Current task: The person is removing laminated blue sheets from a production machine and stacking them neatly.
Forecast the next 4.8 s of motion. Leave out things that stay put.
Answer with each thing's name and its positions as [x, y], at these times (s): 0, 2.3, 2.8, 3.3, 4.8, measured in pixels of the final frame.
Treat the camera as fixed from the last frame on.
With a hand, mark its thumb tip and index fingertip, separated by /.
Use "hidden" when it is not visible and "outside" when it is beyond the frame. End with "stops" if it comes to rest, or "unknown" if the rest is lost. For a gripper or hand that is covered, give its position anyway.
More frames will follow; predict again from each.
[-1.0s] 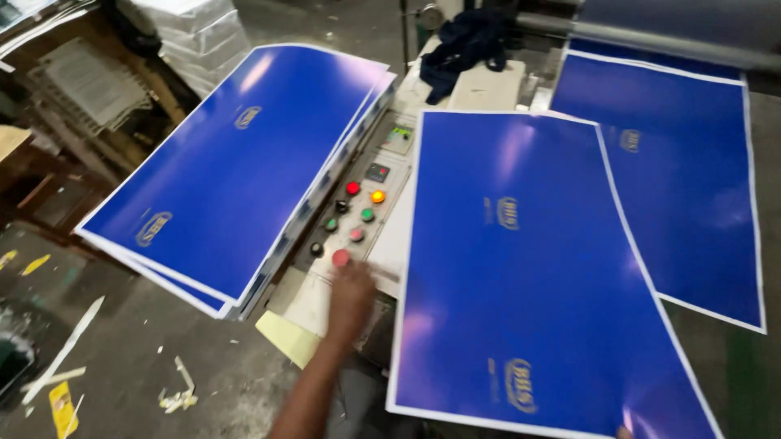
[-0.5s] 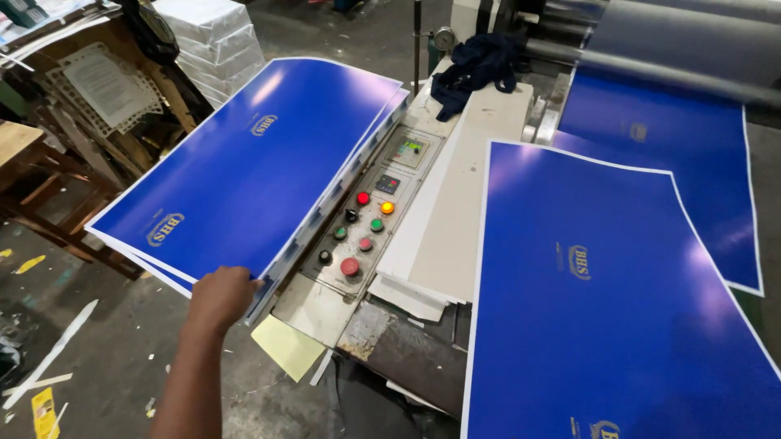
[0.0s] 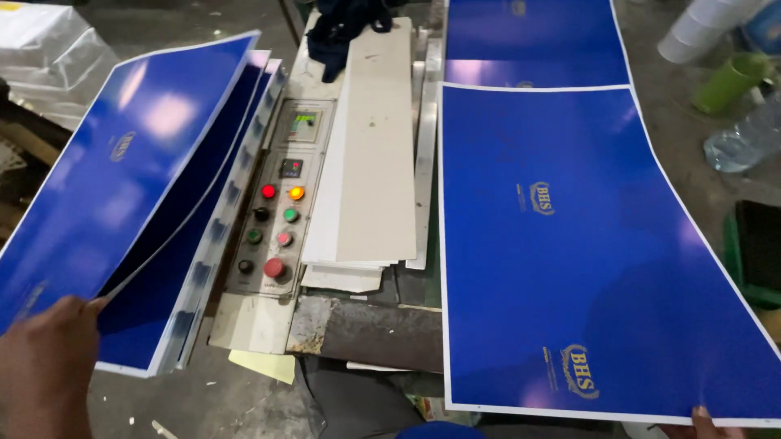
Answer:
blue BHS printed sheet: [574, 244] [561, 41] [561, 41] [561, 41] hidden
blue BHS printed sheet: [116, 177] hidden [595, 249] [611, 249] [555, 52]
left hand: [109, 311]/[98, 329] [228, 342]/[200, 349] unknown

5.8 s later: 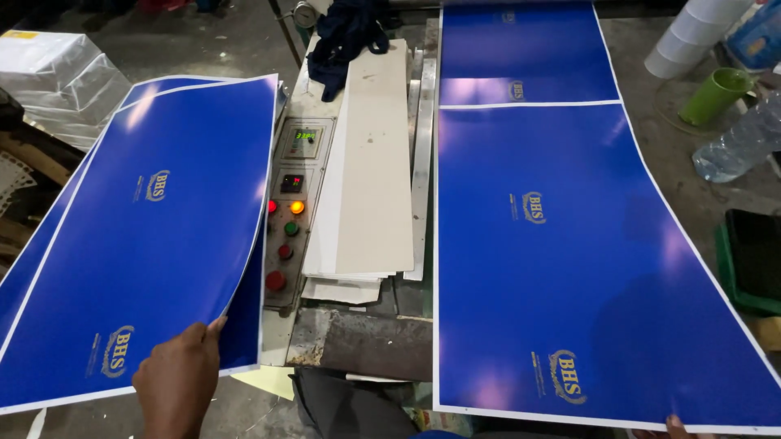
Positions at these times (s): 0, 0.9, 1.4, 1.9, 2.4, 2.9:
blue BHS printed sheet: [561, 256] [489, 87] stops
blue BHS printed sheet: [159, 238] [121, 240] [138, 246] [317, 278] [469, 266] [582, 258]
blue BHS printed sheet: hidden hidden [268, 230] [268, 230] [231, 265] [226, 246]
left hand: [220, 326]/[203, 351] [142, 311]/[128, 333] [223, 286]/[223, 286] [483, 358]/[474, 316] [393, 373]/[370, 311] [326, 336]/[325, 328]
right hand: [688, 425]/[687, 401] [613, 347]/[614, 333] [525, 336]/[522, 318] [478, 360]/[476, 338] unknown

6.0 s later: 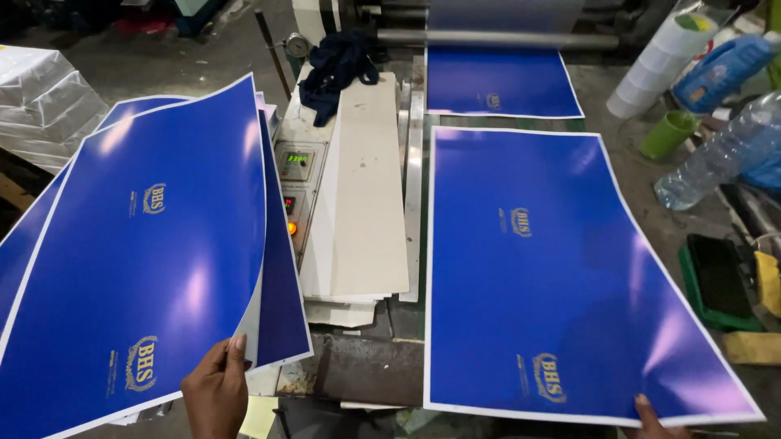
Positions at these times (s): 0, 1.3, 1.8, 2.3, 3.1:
blue BHS printed sheet: [549, 268] [526, 118] stops
blue BHS printed sheet: [153, 256] [347, 289] [524, 251] [569, 279] [538, 219]
blue BHS printed sheet: [278, 287] [278, 287] [178, 280] [183, 266] [172, 258]
left hand: [239, 337]/[240, 338] [442, 363]/[432, 338] [300, 384]/[284, 344] [271, 354]/[271, 351] [265, 345]/[262, 340]

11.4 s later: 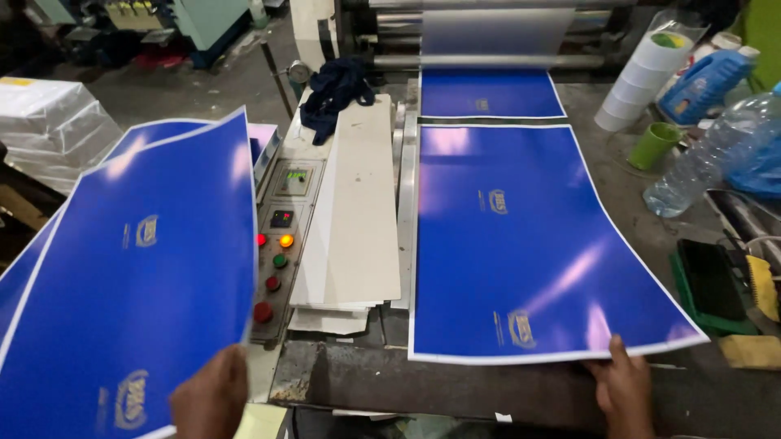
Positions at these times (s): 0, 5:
blue BHS printed sheet: [146, 280] [493, 107]
left hand: [241, 354]/[238, 359] [154, 377]/[127, 386]

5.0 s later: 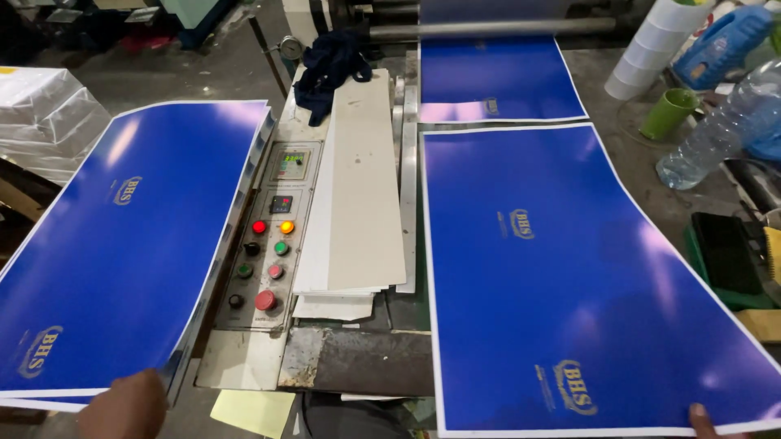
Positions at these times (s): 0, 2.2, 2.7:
blue BHS printed sheet: hidden [115, 265] [112, 223]
left hand: [162, 374]/[136, 384] [163, 415]/[145, 426] [154, 434]/[144, 438]

